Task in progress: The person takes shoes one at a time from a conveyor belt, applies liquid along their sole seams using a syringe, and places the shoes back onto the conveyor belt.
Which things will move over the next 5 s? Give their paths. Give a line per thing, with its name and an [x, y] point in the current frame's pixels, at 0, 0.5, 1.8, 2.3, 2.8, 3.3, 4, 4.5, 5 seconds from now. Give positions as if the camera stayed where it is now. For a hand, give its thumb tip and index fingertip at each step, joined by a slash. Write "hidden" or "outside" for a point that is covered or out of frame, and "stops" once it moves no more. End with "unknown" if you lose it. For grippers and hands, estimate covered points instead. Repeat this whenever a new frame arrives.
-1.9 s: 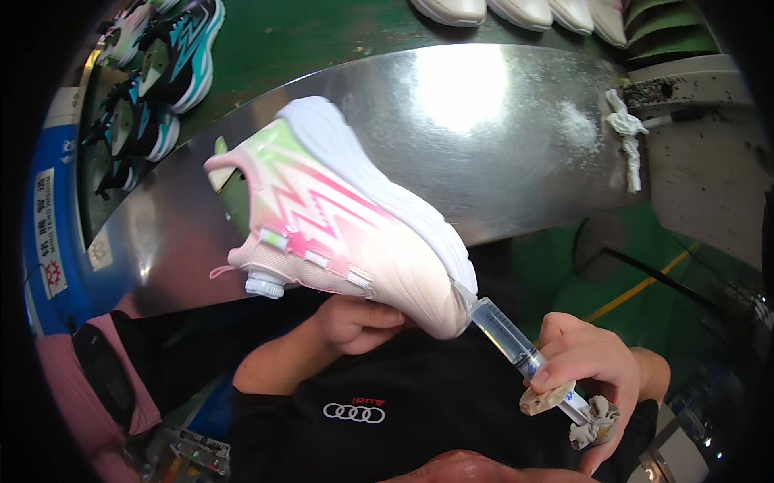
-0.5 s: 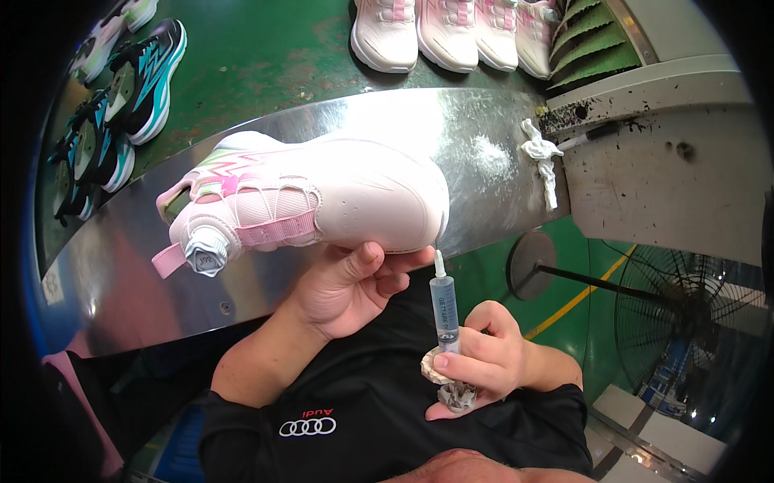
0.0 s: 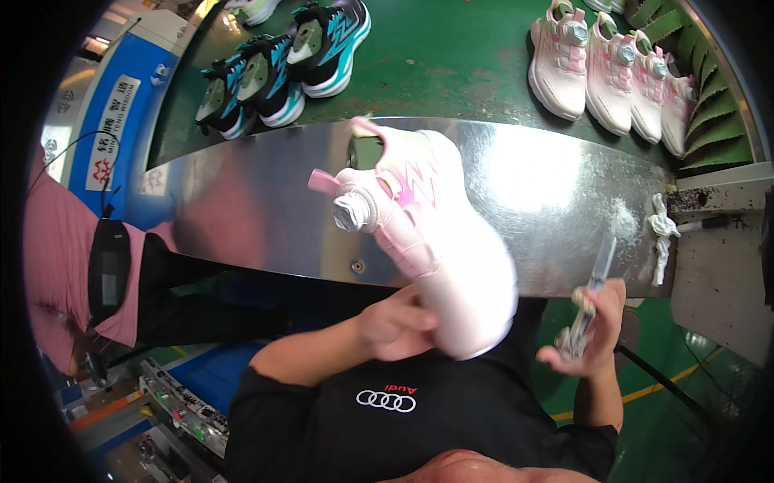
clear syringe with padded plunger: [591, 296] [569, 240] [564, 238] [566, 237] [567, 237] [567, 237] [566, 233] [602, 260] [601, 280]
pink and white sneaker: [429, 235] [486, 70] [543, 61] stops
black and teal sneaker: [328, 46] [328, 46] [426, 47] [441, 45] [441, 45] [441, 45] [377, 113] [387, 171] [384, 171]
left hand: [430, 321]/[466, 288] [462, 140]/[469, 127] [398, 77]/[383, 36] [510, 109]/[499, 51] [504, 103]/[502, 52] [352, 84]/[339, 61] [307, 165]/[290, 124] [322, 115]/[328, 104] [354, 75]/[362, 98]
right hand: [533, 352]/[590, 293] [527, 286]/[567, 236] [522, 284]/[563, 235] [525, 285]/[567, 236] [527, 288]/[570, 238] [525, 288]/[569, 237] [522, 285]/[565, 238] [558, 306]/[597, 258] [573, 332]/[594, 286]

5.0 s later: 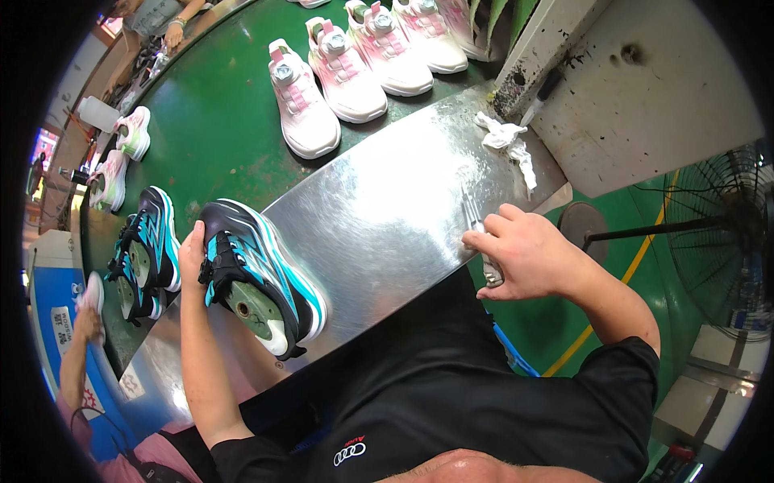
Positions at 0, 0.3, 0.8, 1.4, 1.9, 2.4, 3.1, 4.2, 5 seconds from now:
clear syringe with padded plunger: [476, 229] [471, 219] [527, 181] [375, 232] [285, 299] [266, 312] [300, 302] [361, 289] [410, 310]
black and teal sneaker: [260, 278] [259, 276] [254, 267] [242, 302] [250, 323] [248, 329] [229, 322] [238, 291] [266, 292]
left hand: [196, 220]/[214, 231] [200, 213]/[214, 221] [200, 219]/[207, 196] [222, 303]/[201, 246] [247, 331]/[210, 270] [245, 339]/[207, 275] [220, 328]/[197, 263] [177, 285]/[196, 240] [174, 265]/[195, 240]
right hand: [487, 287]/[473, 240] [476, 274]/[465, 221] [589, 179]/[533, 170] [592, 279]/[361, 211] [527, 357]/[248, 304] [439, 426]/[241, 310] [470, 392]/[281, 298] [489, 339]/[357, 283] [518, 359]/[406, 312]

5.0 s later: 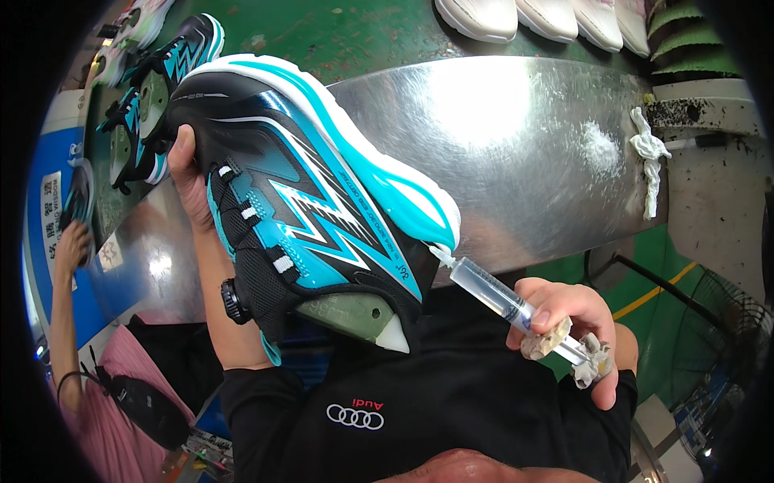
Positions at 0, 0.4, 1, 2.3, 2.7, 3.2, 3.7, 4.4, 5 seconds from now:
clear syringe with padded plunger: [522, 314] [518, 308] [495, 280] [488, 362] [554, 407] [593, 405] [565, 383] [574, 370] [563, 191]
black and teal sneaker: [314, 205] [308, 207] [291, 227] [343, 253] [386, 257] [446, 251] [458, 236] [408, 193] [348, 210]
left hand: [177, 129]/[220, 97] [177, 129]/[220, 96] [170, 226]/[197, 204] [349, 373]/[369, 299] [414, 351]/[451, 310] [477, 298]/[500, 279] [497, 272]/[528, 247] [507, 269]/[537, 238] [320, 317]/[328, 235]
right hand: [604, 418]/[528, 323] [596, 405]/[527, 314] [553, 387]/[502, 282] [528, 468]/[484, 369] outside/[552, 432] outside/[591, 426] [525, 454]/[551, 410] [507, 429]/[552, 410] [512, 264]/[559, 190]

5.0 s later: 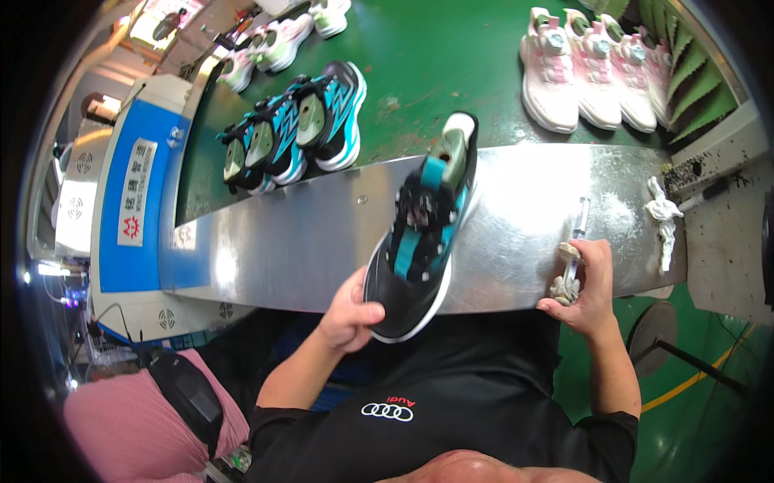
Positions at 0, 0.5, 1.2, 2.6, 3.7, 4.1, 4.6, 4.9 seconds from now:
clear syringe with padded plunger: [576, 244] [566, 240] [555, 236] [593, 286] [521, 271] [493, 260] [487, 258] [510, 260]
black and teal sneaker: [423, 229] [504, 66] [503, 76] stops
black and teal sneaker: [330, 116] [330, 116] [324, 119] [381, 220] [369, 257] [361, 259] [353, 246] [363, 234]
left hand: [385, 308]/[402, 260] [479, 96]/[479, 114] [313, 131]/[293, 114] [339, 134]/[353, 114] [377, 266]/[376, 177] [382, 272]/[378, 179] [368, 254]/[366, 164] [346, 232]/[361, 153]
right hand: [535, 302]/[573, 243] [525, 293]/[563, 241] [514, 298]/[551, 243] [555, 331]/[596, 263] [713, 401]/[530, 271] [686, 408]/[492, 248] [634, 420]/[502, 244] [632, 402]/[506, 255]

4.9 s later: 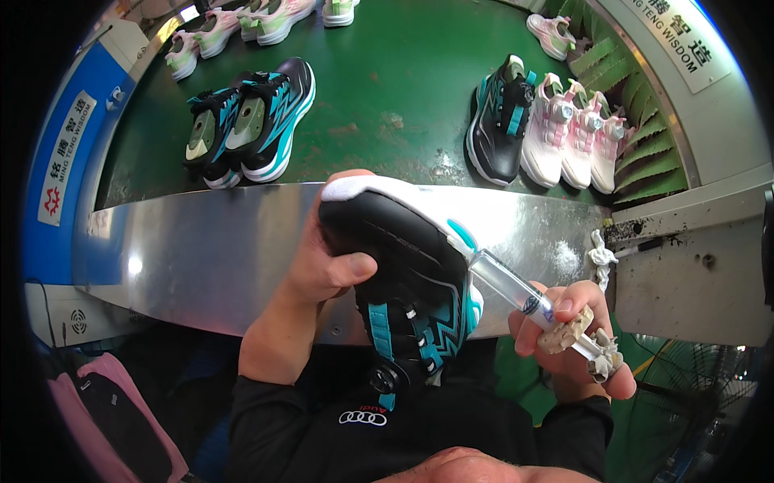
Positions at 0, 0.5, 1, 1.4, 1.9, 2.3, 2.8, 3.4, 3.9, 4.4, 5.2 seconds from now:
clear syringe with padded plunger: [544, 312] [520, 305] [507, 326] [508, 351] [505, 352] [497, 340] [473, 337] [473, 347] [504, 385] [555, 410] [552, 399]
black and teal sneaker: [405, 278] [442, 232] [425, 243] [414, 252] [400, 262] [365, 276] [328, 293] [385, 301] [413, 301] [478, 305] [523, 295]
left hand: [371, 270]/[376, 175] [342, 217]/[368, 160] [300, 183]/[351, 160] [301, 163]/[345, 156] [303, 159]/[336, 153] [260, 194]/[290, 197] [224, 312]/[236, 289] [324, 396]/[331, 350] [375, 403]/[402, 353] [460, 360]/[486, 344] [499, 324]/[517, 311]
right hand: [631, 399]/[551, 310] [597, 391]/[529, 304] [579, 402]/[515, 326] [575, 418]/[514, 354] [561, 415]/[509, 354] [541, 409]/[501, 342] [495, 412]/[481, 339] [495, 432]/[477, 350] [539, 464]/[508, 389] outside/[560, 421] [529, 464]/[548, 410]

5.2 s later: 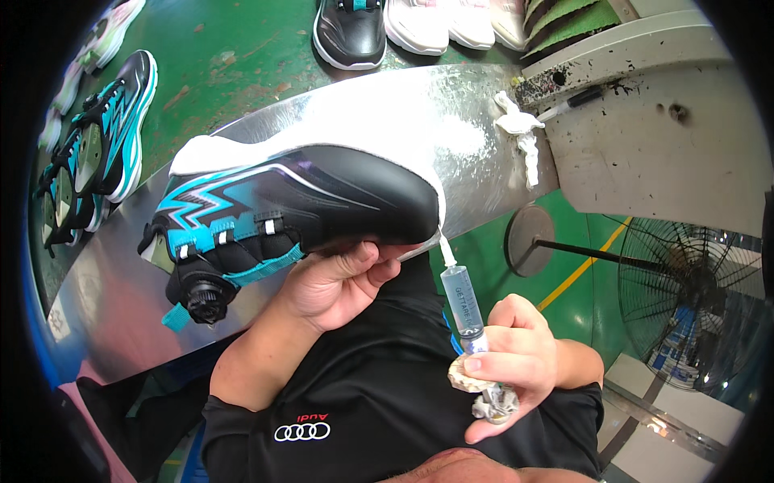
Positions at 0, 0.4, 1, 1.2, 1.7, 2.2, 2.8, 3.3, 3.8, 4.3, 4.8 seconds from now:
clear syringe with padded plunger: [473, 338] [449, 330] [466, 329] [485, 255] [414, 182] [415, 179] [414, 179] [418, 181] [467, 191] [474, 194] [393, 235]
black and teal sneaker: [296, 217] [272, 204] [255, 199] [254, 243] [203, 162] [311, 9] stops
black and teal sneaker: [117, 127] [117, 127] [117, 127] [117, 127] [117, 127] [117, 127] [136, 107] [150, 175] [209, 208] [211, 190] [136, 283]
left hand: [361, 250]/[382, 225] [350, 241]/[377, 218] [361, 241]/[393, 212] [334, 311]/[356, 263] [191, 266]/[202, 222] [285, 64]/[279, 79] [140, 150]/[111, 134] [150, 254]/[102, 205] [138, 155]/[148, 147] [167, 122]/[171, 84] [173, 258]/[147, 157]
right hand: [469, 430]/[464, 362] [434, 400]/[434, 356] [438, 402]/[456, 365] [443, 337]/[473, 273] [394, 238]/[407, 180] [390, 242]/[407, 179] [386, 246]/[411, 179] [386, 242]/[411, 177] [444, 245]/[463, 176] [488, 271]/[475, 179] [682, 349]/[401, 221]

